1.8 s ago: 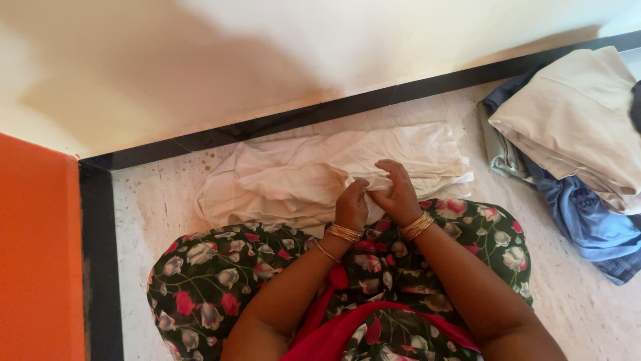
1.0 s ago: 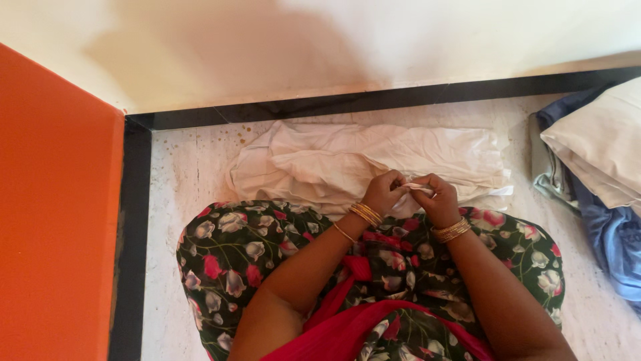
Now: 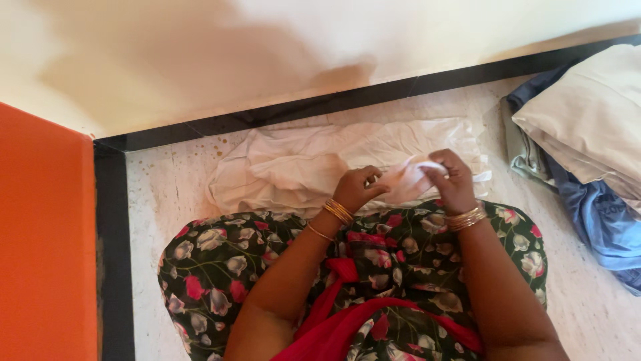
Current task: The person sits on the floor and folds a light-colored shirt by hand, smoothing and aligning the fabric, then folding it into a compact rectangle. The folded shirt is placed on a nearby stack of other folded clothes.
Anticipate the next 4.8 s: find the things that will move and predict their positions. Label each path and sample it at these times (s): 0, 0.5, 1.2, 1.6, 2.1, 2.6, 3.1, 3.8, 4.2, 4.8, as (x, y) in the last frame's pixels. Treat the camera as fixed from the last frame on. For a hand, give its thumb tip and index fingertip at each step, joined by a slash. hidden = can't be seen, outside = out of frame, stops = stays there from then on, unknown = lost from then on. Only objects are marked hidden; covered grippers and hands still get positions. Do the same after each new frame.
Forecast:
cream-colored shirt: (346, 162) (351, 168) (358, 162) (356, 160) (348, 162) (353, 165) (353, 163) (362, 161) (355, 160) (354, 162)
left hand: (386, 190)/(377, 177) (332, 175)/(328, 169) (280, 153)/(278, 154) (265, 129)/(263, 129) (288, 126)/(277, 121) (327, 172)/(325, 169) (326, 192)/(322, 180) (262, 160)/(253, 142) (238, 130)/(238, 133) (244, 123)/(245, 118)
right hand: (427, 169)/(430, 165) (537, 135)/(537, 138) (523, 123)/(519, 125) (494, 129)/(498, 131) (483, 140)/(493, 132) (479, 144)/(489, 128) (468, 152)/(483, 134) (323, 188)/(316, 182) (317, 182)/(316, 175) (315, 176)/(312, 169)

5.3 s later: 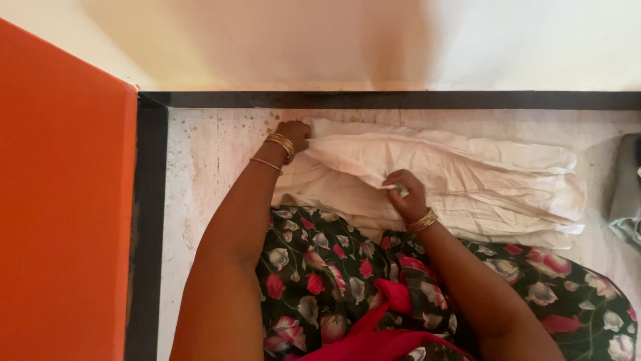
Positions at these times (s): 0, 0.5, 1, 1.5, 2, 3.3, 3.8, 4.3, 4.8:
cream-colored shirt: (426, 178) (422, 180) (417, 182) (406, 181) (416, 179) (402, 178) (409, 175) (424, 175) (422, 177)
left hand: (306, 142)/(308, 136) (301, 145)/(304, 140) (288, 142)/(290, 140) (352, 191)/(353, 171) (332, 171)/(319, 138) (364, 156)/(341, 137) (422, 199)/(401, 168) (414, 178)/(413, 175) (409, 172)/(410, 176)
right hand: (391, 189)/(387, 184) (380, 205)/(378, 203) (372, 217)/(366, 212) (397, 178)/(403, 156) (513, 184)/(548, 164) (581, 177)/(583, 173) (548, 183)/(553, 185) (569, 184)/(582, 188) (559, 176)/(566, 167)

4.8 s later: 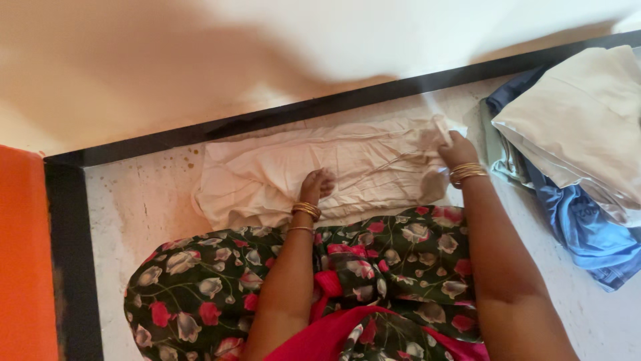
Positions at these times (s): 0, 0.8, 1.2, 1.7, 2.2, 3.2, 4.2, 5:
cream-colored shirt: (335, 170) (306, 171) (305, 171) (305, 175) (304, 174) (304, 171) (305, 175) (362, 162)
left hand: (323, 169)/(328, 172) (342, 178)/(333, 168) (350, 184)/(337, 170) (361, 187)/(352, 185) (365, 178)/(359, 174) (349, 180)/(341, 174) (376, 198)/(367, 175) (340, 181)/(337, 176)
right hand: (441, 144)/(446, 135) (379, 161)/(384, 148) (379, 152)/(376, 149) (382, 162)/(374, 160) (378, 164)/(378, 156) (360, 125)/(357, 110) (418, 173)/(426, 162) (441, 142)/(458, 144)

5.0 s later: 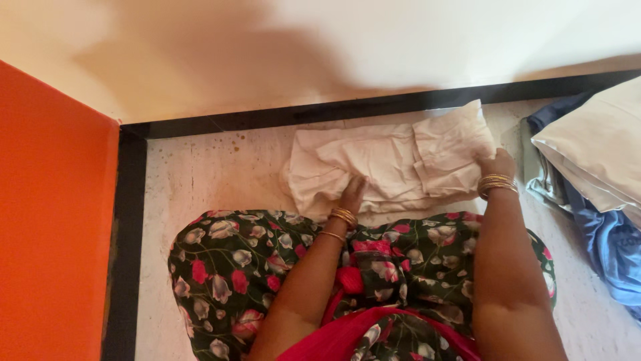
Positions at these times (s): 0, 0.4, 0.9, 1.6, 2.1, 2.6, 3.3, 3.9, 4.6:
cream-colored shirt: (389, 163) (379, 169) (387, 168) (382, 166) (382, 165) (380, 164) (352, 165) (343, 167) (342, 165)
left hand: (366, 179)/(363, 175) (333, 177)/(328, 183) (346, 214)/(343, 199) (320, 210)/(297, 185) (332, 193)/(333, 194) (325, 197)/(317, 191) (345, 173)/(351, 183) (351, 184)/(346, 177) (368, 197)/(361, 175)
right hand: (470, 150)/(487, 153) (459, 151)/(473, 153) (469, 149)/(479, 151) (474, 153)/(480, 155) (474, 151)/(479, 152) (469, 150)/(477, 151) (377, 180)/(384, 161) (380, 184)/(389, 156) (372, 196)/(371, 170)

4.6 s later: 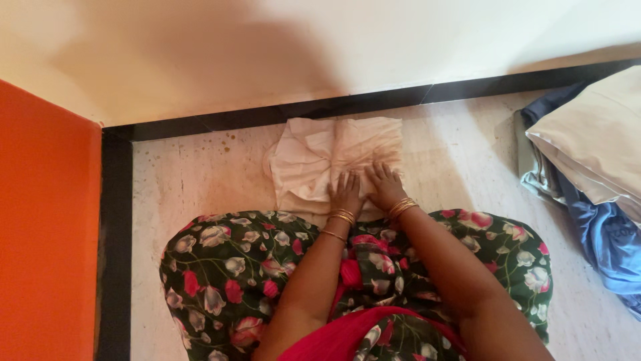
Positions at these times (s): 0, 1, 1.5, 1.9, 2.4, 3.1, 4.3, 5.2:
cream-colored shirt: (339, 162) (384, 160) (358, 164) (354, 163) (347, 166) (363, 171) (356, 164) (357, 183)
left hand: (365, 196)/(358, 173) (346, 167)/(353, 174) (331, 161)/(337, 164) (330, 170)/(312, 164) (337, 163)/(332, 160) (380, 206)/(371, 199) (340, 177)/(319, 163) (320, 188)/(307, 193)
right hand: (369, 195)/(368, 168) (432, 157)/(443, 149) (382, 168)/(390, 149) (364, 190)/(368, 163) (362, 189)/(365, 165) (430, 151)/(432, 143) (366, 207)/(361, 200) (401, 156)/(406, 155)

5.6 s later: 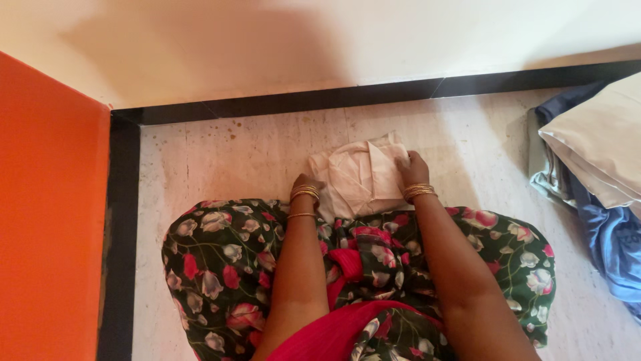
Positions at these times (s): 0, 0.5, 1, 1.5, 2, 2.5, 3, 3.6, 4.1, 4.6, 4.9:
cream-colored shirt: (361, 176) (365, 175) (363, 173) (362, 170) (362, 169) (367, 167) (362, 164) (357, 174) (364, 178) stops
left hand: (323, 185)/(311, 187) (322, 174)/(317, 173) (322, 167)/(316, 180) (323, 167)/(317, 169) (313, 160)/(306, 158) (371, 174)/(357, 153) (366, 174)/(354, 155) (356, 201)/(335, 165) (326, 202)/(322, 195) (298, 175)/(296, 170) (342, 189)/(343, 193)
right hand: (399, 156)/(404, 154) (411, 151)/(407, 153) (408, 157)/(409, 155) (409, 157)/(413, 153) (410, 154)/(411, 149) (376, 163)/(390, 141) (365, 171)/(377, 149) (381, 175)/(395, 156) (398, 199)/(410, 179) (415, 206)/(421, 188) (410, 194)/(405, 189)

